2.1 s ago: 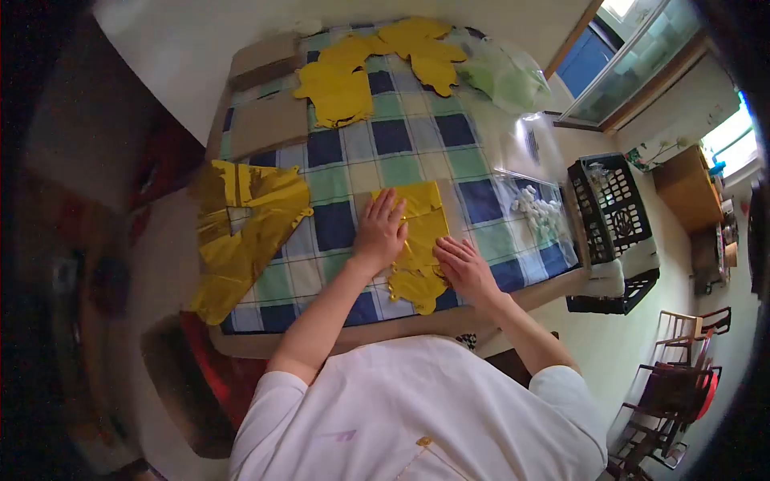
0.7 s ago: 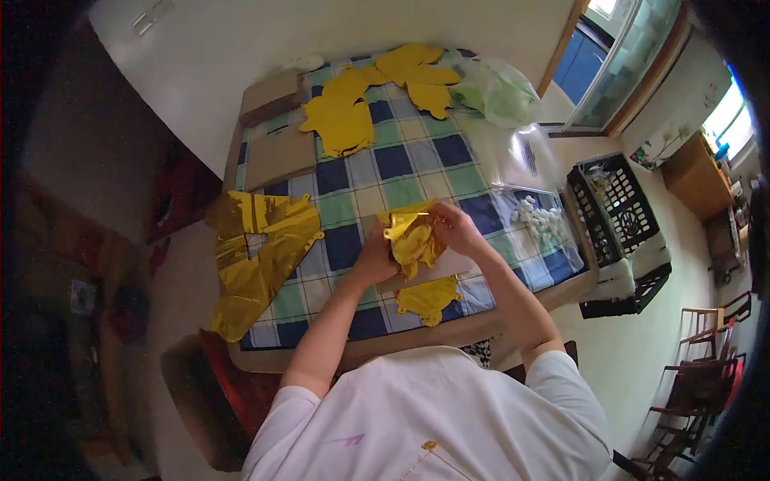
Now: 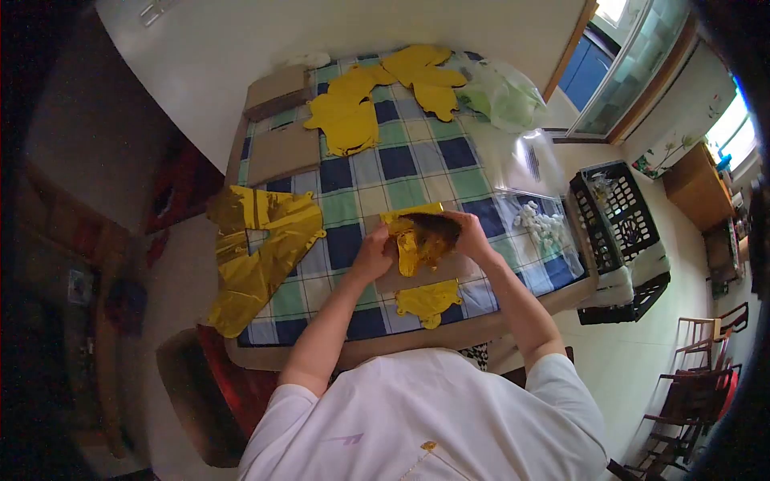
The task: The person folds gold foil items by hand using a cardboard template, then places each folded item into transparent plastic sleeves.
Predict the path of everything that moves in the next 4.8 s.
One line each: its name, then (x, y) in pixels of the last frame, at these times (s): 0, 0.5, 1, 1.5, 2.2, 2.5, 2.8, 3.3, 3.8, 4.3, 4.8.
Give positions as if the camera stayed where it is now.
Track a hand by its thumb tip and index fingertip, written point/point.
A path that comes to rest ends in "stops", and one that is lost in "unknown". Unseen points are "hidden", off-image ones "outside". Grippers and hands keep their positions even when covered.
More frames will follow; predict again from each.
folded gold foil balloon: (420, 243) (406, 233) (397, 234) (390, 235) (393, 236) (396, 241) (404, 254) (382, 260) (388, 257) (378, 256) (375, 252)
left hand: (391, 244)/(401, 228) (398, 227)/(392, 235) (398, 228)/(389, 243) (399, 228)/(383, 248) (398, 232)/(390, 240) (395, 232)/(399, 232) (383, 240)/(397, 238) (387, 238)/(396, 237) (419, 235)/(409, 205) (406, 240)/(389, 210) (401, 245)/(383, 215)
right hand: (446, 230)/(436, 217) (449, 229)/(461, 217) (440, 239)/(451, 229) (441, 240)/(440, 231) (427, 278)/(420, 260) (434, 291)/(425, 278) (483, 257)/(477, 250) (421, 221)/(418, 201) (423, 223)/(421, 201) (436, 237)/(437, 212) (462, 237)/(465, 220)

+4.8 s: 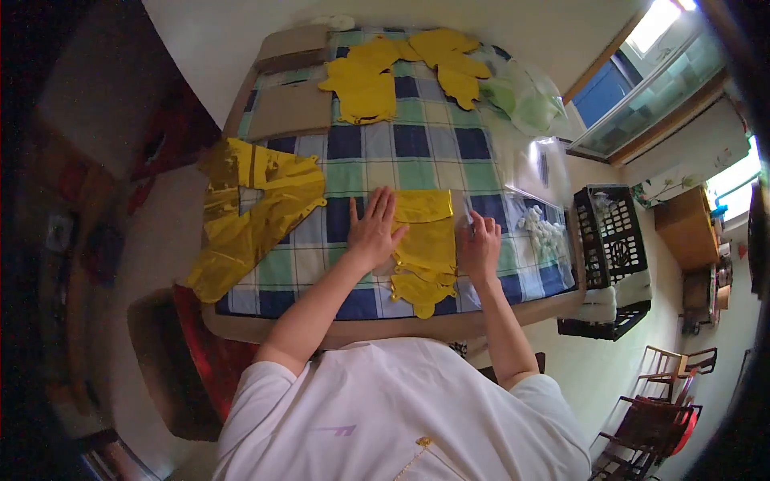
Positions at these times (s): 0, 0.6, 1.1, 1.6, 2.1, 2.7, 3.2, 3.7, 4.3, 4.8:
folded gold foil balloon: (423, 243) (423, 243) (423, 243) (423, 243) (429, 220) (421, 207) (420, 192) (412, 193) stops
brown cardboard template: (422, 237) (434, 238) (514, 295) (435, 282) (427, 285) (427, 276) (425, 262) stops
right hand: (468, 230)/(473, 213) (468, 228)/(470, 226) (547, 257)/(545, 253) (480, 271)/(481, 264) (435, 273)/(431, 251) (436, 266)/(432, 243) (452, 252)/(457, 228) (446, 269)/(444, 247) (443, 269)/(443, 246) (441, 272)/(442, 248)

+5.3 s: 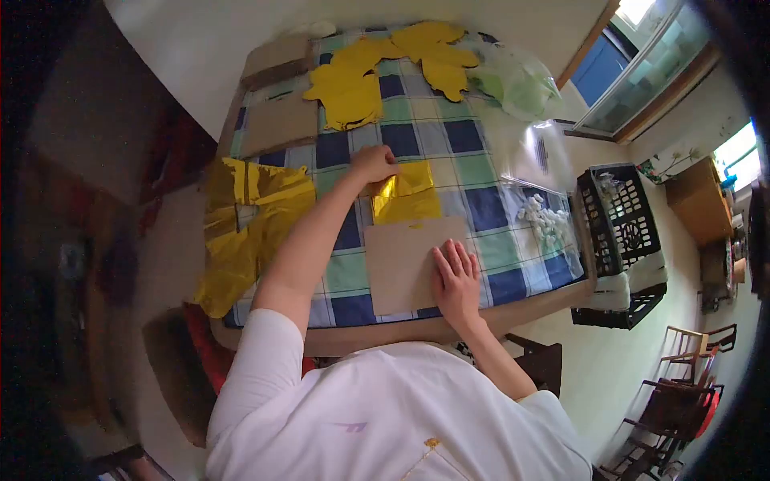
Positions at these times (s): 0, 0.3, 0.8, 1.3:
folded gold foil balloon: (404, 195) (416, 201) (415, 245) (419, 249)
left hand: (398, 170)/(389, 164) (411, 185)/(403, 179) (363, 252)/(367, 241) (409, 244)/(414, 222)

